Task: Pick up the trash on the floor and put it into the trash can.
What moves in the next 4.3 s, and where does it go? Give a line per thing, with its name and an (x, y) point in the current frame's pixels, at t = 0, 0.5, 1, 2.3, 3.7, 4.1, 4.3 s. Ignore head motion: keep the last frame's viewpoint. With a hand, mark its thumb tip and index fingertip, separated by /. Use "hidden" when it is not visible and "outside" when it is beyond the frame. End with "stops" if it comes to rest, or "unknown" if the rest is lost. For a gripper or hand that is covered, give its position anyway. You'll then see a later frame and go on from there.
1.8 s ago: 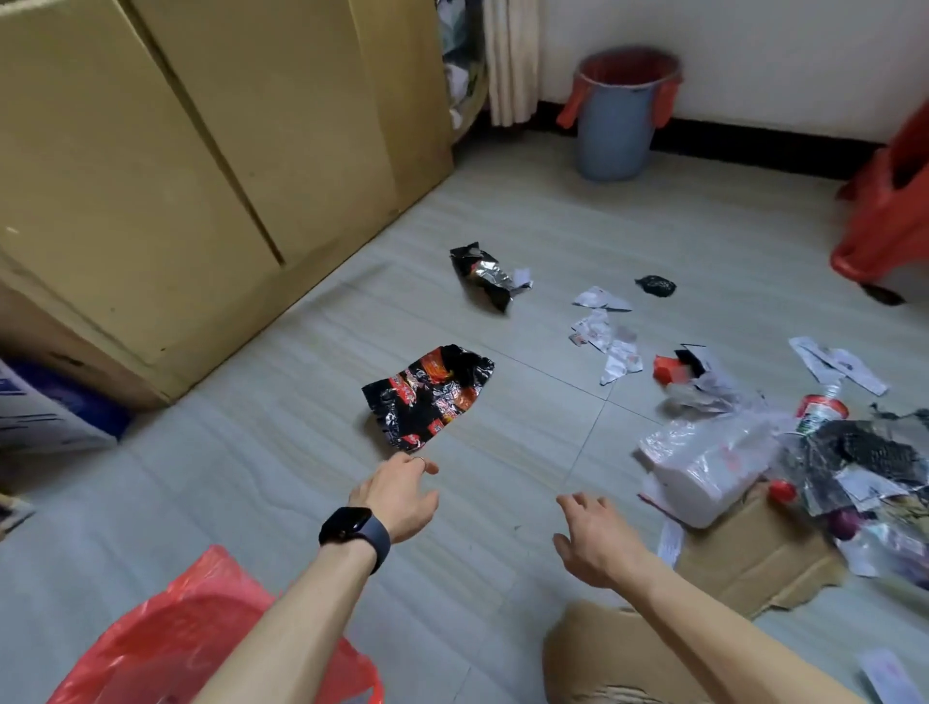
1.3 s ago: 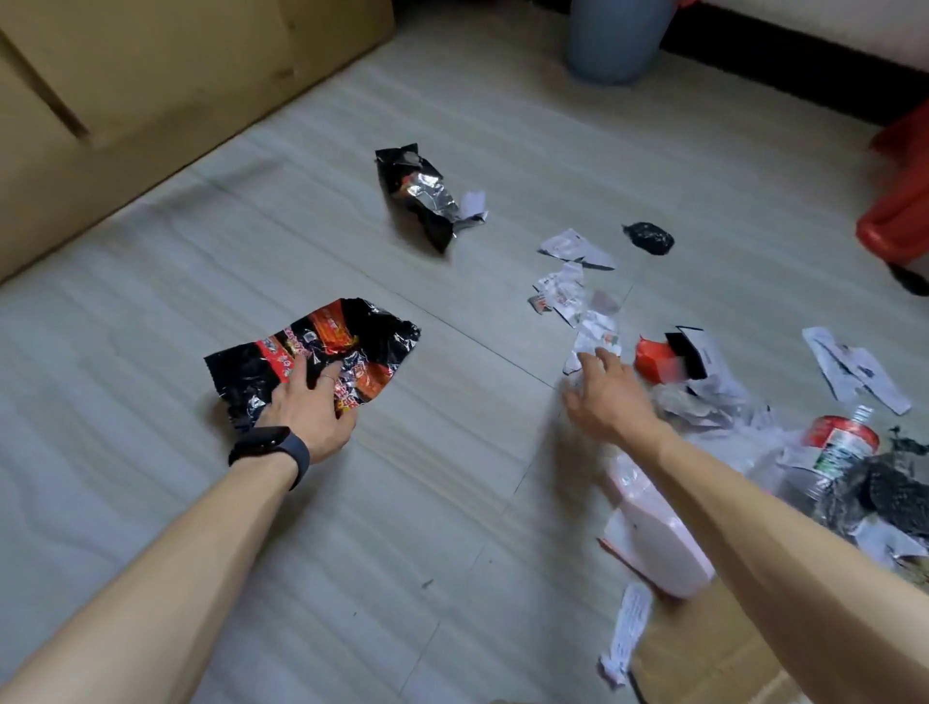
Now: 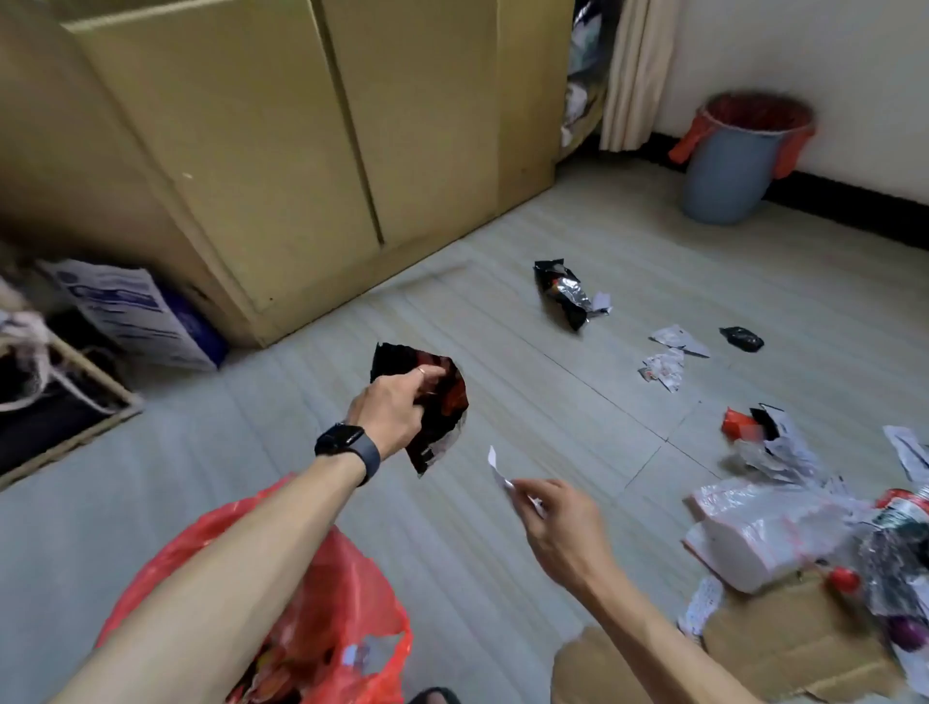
black and red snack bag: (424, 402) (222, 457) (599, 468) (645, 459) (604, 429) (608, 442) (614, 422)
torn white paper scrap: (498, 467) (212, 690) stops
left hand: (415, 404)/(443, 369) (193, 479)/(256, 421) (593, 461)/(599, 435) (629, 408)/(644, 426) (554, 445)/(593, 428) (573, 452)/(562, 410) (596, 440)/(584, 419)
right hand: (511, 488)/(504, 488) (301, 583)/(308, 550) (691, 453)/(708, 431) (774, 458)/(741, 467) (708, 451)/(677, 444) (642, 458)/(696, 414) (653, 447)/(659, 438)

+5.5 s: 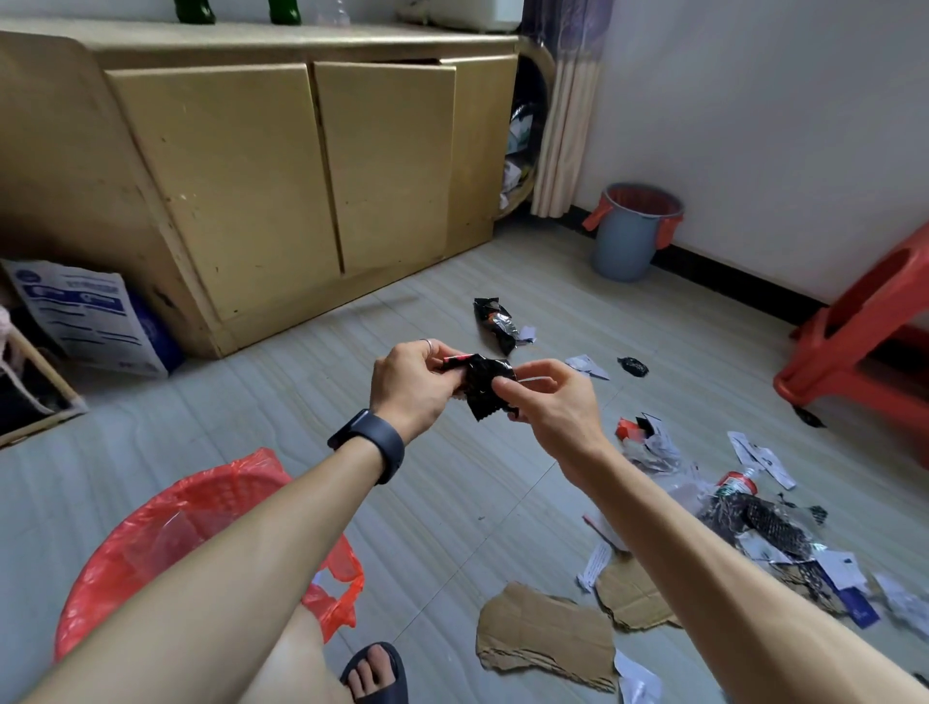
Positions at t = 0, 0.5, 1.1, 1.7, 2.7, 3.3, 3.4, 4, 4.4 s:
black and red snack bag: (483, 383) (479, 359) (265, 444) (267, 545) hidden hidden hidden hidden hidden
folded white paper: (636, 678) (636, 678) (636, 678) (636, 678) (636, 678) (636, 678) (636, 678) (636, 678) (614, 693)
left hand: (468, 368)/(463, 364) (498, 369)/(480, 346) (279, 440)/(281, 433) (280, 574)/(283, 554) (324, 440)/(335, 428) (724, 506)/(728, 491) (705, 523)/(707, 512) (595, 584)/(597, 563) (599, 577)/(591, 571)
right hand: (496, 384)/(510, 381) (494, 385)/(492, 362) (368, 464)/(376, 443) (292, 565)/(320, 551) (403, 487)/(408, 452) (895, 581)/(890, 549) (891, 619)/(885, 589) (657, 696)/(656, 649) outside

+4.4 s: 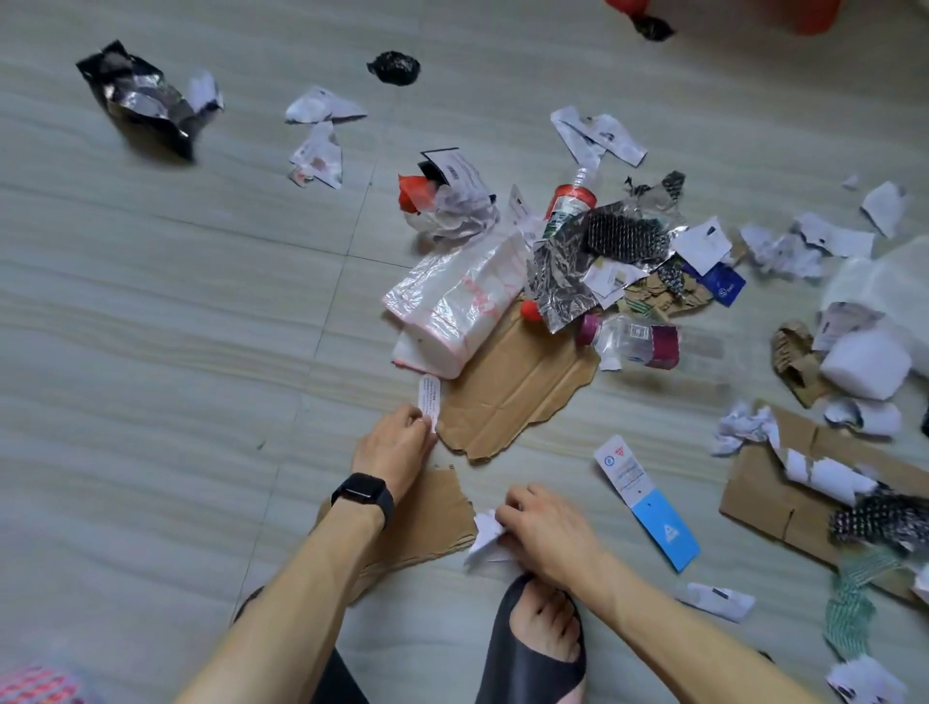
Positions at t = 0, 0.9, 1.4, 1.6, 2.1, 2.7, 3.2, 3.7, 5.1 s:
narrow white label strip: (428, 402) outside outside outside hidden hidden hidden hidden hidden
folded white paper: (488, 538) outside outside outside hidden hidden hidden hidden hidden
blue and white tag: (647, 502) (647, 502) (647, 502) (647, 502) (647, 502) (621, 473) (628, 520) (284, 495) hidden
left hand: (432, 431)/(426, 423) outside outside outside (52, 491)/(86, 454) (411, 435)/(393, 433) (404, 409)/(396, 415) outside outside
right hand: (515, 556)/(518, 539) outside outside outside (247, 399)/(250, 359) (610, 502)/(646, 470) (629, 481)/(636, 490) (369, 359)/(265, 376) (45, 506)/(115, 458)

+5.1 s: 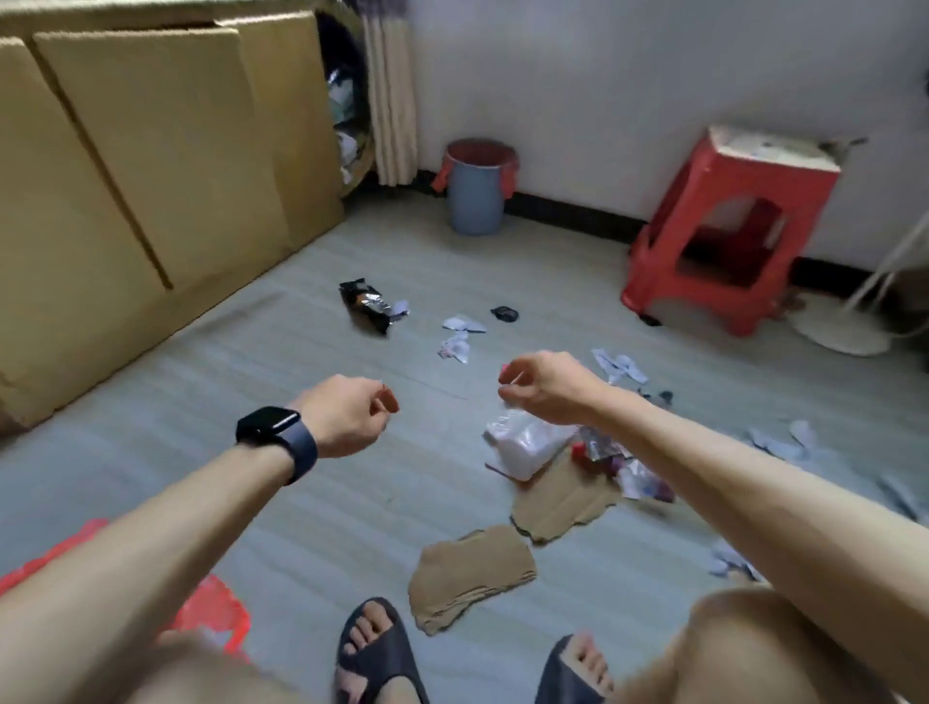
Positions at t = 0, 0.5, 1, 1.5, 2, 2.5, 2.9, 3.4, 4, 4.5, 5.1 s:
small white paper slip: outside outside outside outside outside (640, 582) (475, 376) outside hidden hidden hidden
black plastic wrapper piece: outside outside outside outside outside (656, 593) (516, 389) (141, 507) (102, 647) stops
left hand: (385, 408)/(397, 408) (678, 573)/(681, 568) (696, 683)/(727, 680) (628, 676)/(648, 672) (692, 678)/(677, 650) (634, 577)/(625, 570) (469, 375)/(465, 355) outside (149, 532)/(168, 514) (645, 384)/(655, 384) (893, 639)/(891, 638)
right hand: (500, 388)/(501, 390) (753, 596)/(745, 593) outside outside outside (670, 594)/(666, 584) (531, 385)/(535, 379) (184, 479)/(203, 481) (298, 477)/(300, 466) (797, 482)/(785, 476) outside

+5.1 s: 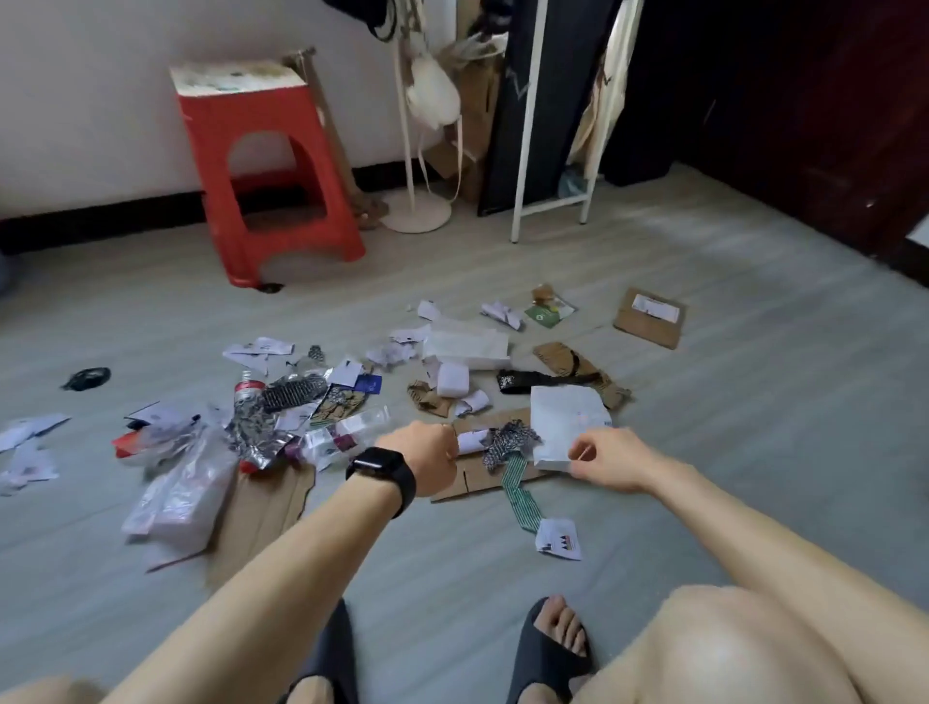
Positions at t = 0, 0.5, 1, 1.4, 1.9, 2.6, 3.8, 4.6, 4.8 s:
green striped strip with dark bubble wrap: (515, 467) (515, 467) (514, 451) (377, 426) outside hidden outside stops
white printed card scrap: (559, 538) (548, 533) (541, 533) (477, 480) (81, 431) outside outside hidden hidden
left hand: (449, 456)/(456, 450) (512, 492)/(493, 475) (504, 471)/(495, 475) (372, 442)/(365, 428) outside unknown
right hand: (571, 471)/(573, 468) (549, 532)/(555, 508) (543, 528)/(550, 522) (480, 476)/(493, 482) (92, 417)/(133, 414) outside outside (401, 364)/(397, 345) (479, 382)/(478, 366)

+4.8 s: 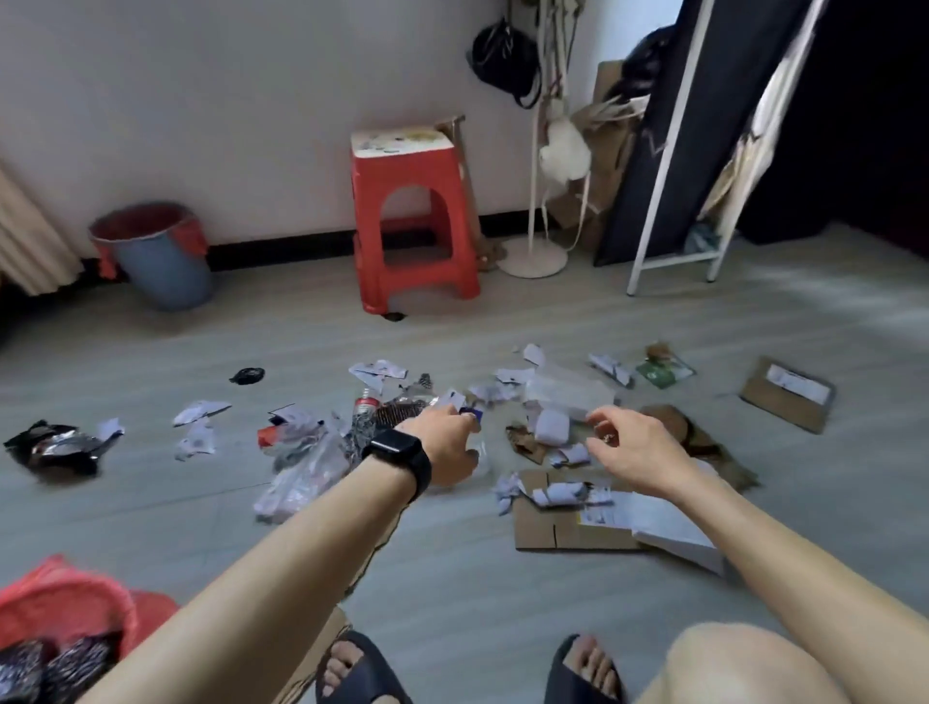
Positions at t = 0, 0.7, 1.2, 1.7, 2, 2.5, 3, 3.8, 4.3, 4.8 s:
rolled white paper strip: (560, 495) (560, 495) (516, 479) (401, 420) (163, 478) outside hidden hidden hidden hidden
curled white paper piece: (570, 454) (570, 454) (578, 448) (479, 406) (311, 421) outside hidden hidden hidden hidden
crumpled white paper wad: (508, 491) (508, 491) (508, 491) (508, 491) (508, 491) (508, 491) (508, 491) (487, 520) (472, 529) hidden
flat white printed paper scrap: (598, 496) (598, 496) (598, 496) (598, 496) (598, 496) (598, 496) (598, 496) (586, 494) (586, 496) (402, 426)
left hand: (475, 450)/(478, 426) (538, 497)/(531, 472) (506, 487)/(499, 489) (389, 426)/(383, 418) (153, 496)/(140, 484) outside (336, 478)/(336, 474) (497, 534)/(502, 513) (470, 524)/(476, 514) (281, 483)/(291, 478)
right hand: (589, 439)/(589, 423) (575, 465)/(586, 457) (568, 442)/(601, 450) (469, 411)/(491, 404) (295, 432)/(333, 407) (8, 639)/(72, 569) (407, 415)/(414, 410) (594, 510)/(598, 483) (587, 487)/(578, 489) (410, 426)/(421, 436)

